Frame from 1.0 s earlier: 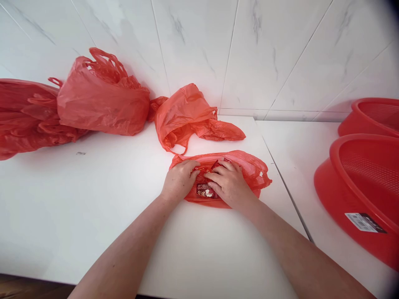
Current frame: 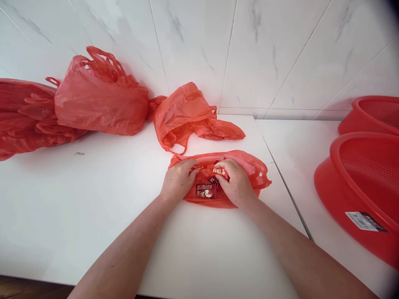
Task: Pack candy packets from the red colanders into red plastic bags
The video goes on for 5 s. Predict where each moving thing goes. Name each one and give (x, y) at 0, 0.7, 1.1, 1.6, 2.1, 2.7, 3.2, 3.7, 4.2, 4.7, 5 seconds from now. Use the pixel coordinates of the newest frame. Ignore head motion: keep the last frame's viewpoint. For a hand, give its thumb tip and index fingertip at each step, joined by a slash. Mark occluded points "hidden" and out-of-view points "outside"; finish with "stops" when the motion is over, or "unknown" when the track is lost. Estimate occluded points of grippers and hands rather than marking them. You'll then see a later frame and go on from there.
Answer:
orange-red candy packet with gold lettering: (219, 172) (224, 167) (222, 168) (223, 169) (227, 168) (228, 164) (226, 165) (225, 167) (226, 168) (229, 169) (222, 171)
orange-red candy packet with gold lettering: (198, 169) (198, 169) (198, 169) (198, 169) (199, 169) (203, 171) (205, 172) stops
left hand: (195, 169)/(199, 164) (195, 170)/(200, 165) (195, 170)/(200, 165) (195, 170)/(199, 164) (196, 170)/(201, 168) (199, 171)/(204, 162) (199, 169)/(203, 163) (202, 171)/(206, 164) stops
right hand: (220, 174)/(215, 169) (223, 170)/(221, 165) (224, 170)/(220, 170) (225, 170)/(222, 172) (230, 167)/(226, 170) (229, 164)/(225, 160) (225, 166)/(221, 162) (223, 167)/(219, 165) (225, 170)/(221, 165) (230, 168)/(224, 169) (230, 168)/(222, 172)

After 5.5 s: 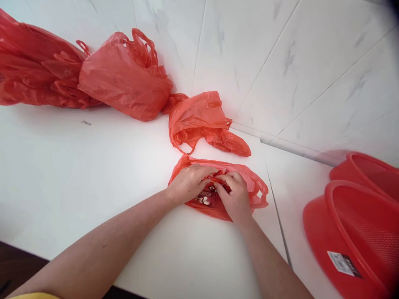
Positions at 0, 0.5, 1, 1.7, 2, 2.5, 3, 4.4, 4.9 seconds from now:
orange-red candy packet with gold lettering: (216, 180) (223, 177) (228, 179) (234, 180) (240, 181) hidden hidden hidden (229, 176)
left hand: (207, 177)/(218, 174) (203, 174)/(212, 168) (204, 176)/(210, 175) (203, 176)/(212, 173) (203, 177)/(210, 179) (204, 178)/(208, 183) (205, 179)/(211, 182) (207, 180)/(213, 183) (200, 176)/(213, 168)
right hand: (218, 182)/(216, 179) (226, 180)/(226, 183) (232, 178)/(228, 175) (234, 184)/(234, 175) (238, 182)/(237, 174) (231, 178)/(226, 173) (240, 178)/(236, 170) (235, 180)/(229, 176) (239, 180)/(232, 178)

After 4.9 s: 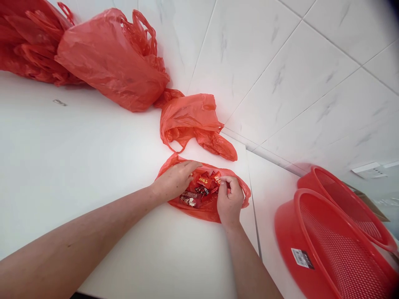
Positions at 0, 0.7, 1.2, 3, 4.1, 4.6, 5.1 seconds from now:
orange-red candy packet with gold lettering: (203, 180) (202, 179) (201, 179) hidden hidden hidden (195, 175)
right hand: (224, 183)/(219, 180) (212, 185)/(211, 179) (208, 184)/(208, 179) unknown

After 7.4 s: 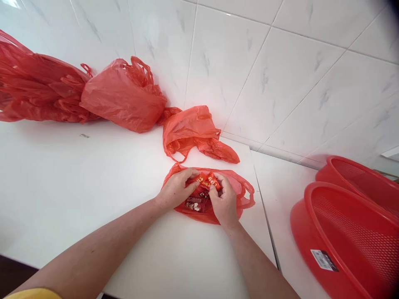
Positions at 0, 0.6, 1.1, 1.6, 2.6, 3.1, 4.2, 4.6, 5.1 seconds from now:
left hand: (197, 182)/(200, 177) (191, 186)/(199, 183) (195, 184)/(200, 182) (192, 183)/(198, 181) (194, 182)/(197, 179) (197, 181)/(197, 181) (198, 188)/(203, 171) (196, 182)/(201, 185) (199, 185)/(205, 185)
right hand: (213, 186)/(212, 175) (213, 188)/(211, 179) (216, 182)/(216, 179) (218, 184)/(217, 182) (216, 182)/(215, 179) (215, 184)/(213, 183) (207, 188)/(205, 186) (208, 187)/(207, 188) (207, 189)/(205, 191)

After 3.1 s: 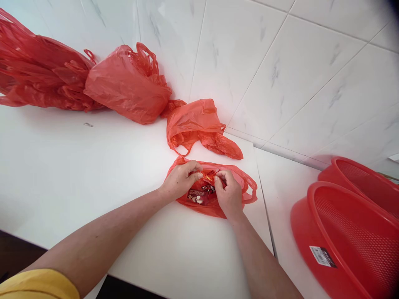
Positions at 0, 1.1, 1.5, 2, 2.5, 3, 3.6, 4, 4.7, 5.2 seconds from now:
left hand: (200, 174)/(201, 174) (200, 182)/(207, 164) (199, 176)/(204, 178) (202, 179)/(208, 178) (198, 176)/(201, 180) (197, 175)/(201, 176) (195, 174)/(200, 172) (194, 174)/(199, 174) (197, 172)/(203, 171) (197, 173)/(201, 173)
right hand: (218, 178)/(216, 177) (210, 181)/(208, 180) (211, 181)/(210, 182) (210, 182)/(208, 184) (223, 175)/(219, 176) (214, 182)/(217, 184) (219, 179)/(218, 175) (222, 179)/(218, 179) (218, 181)/(215, 177) (217, 191)/(208, 184)

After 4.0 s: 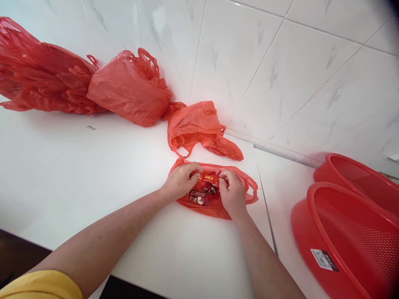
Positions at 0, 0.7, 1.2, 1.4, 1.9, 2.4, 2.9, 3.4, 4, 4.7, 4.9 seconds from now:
dark red candy packet with white print: (198, 198) (198, 198) (198, 198) (198, 198) (198, 198) (198, 198) (198, 197) (219, 182) (216, 179) (209, 183) (211, 184)
left hand: (196, 175)/(200, 175) (198, 173)/(204, 172) (198, 174)/(202, 174) (197, 174)/(202, 174) (198, 175)/(202, 175) (198, 174)/(202, 174) (196, 174)/(202, 175) (196, 174)/(202, 172) (197, 177)/(205, 182) (202, 179)/(202, 185) (204, 178)/(204, 183)
right hand: (223, 180)/(219, 179) (219, 182)/(216, 178) (218, 192)/(209, 185) (214, 193)/(209, 186) (213, 189)/(210, 192) (207, 190)/(205, 187) (196, 202)/(201, 196) (215, 182)/(220, 184) (214, 186)/(220, 189) (212, 187)/(208, 182) (212, 186)/(209, 185)

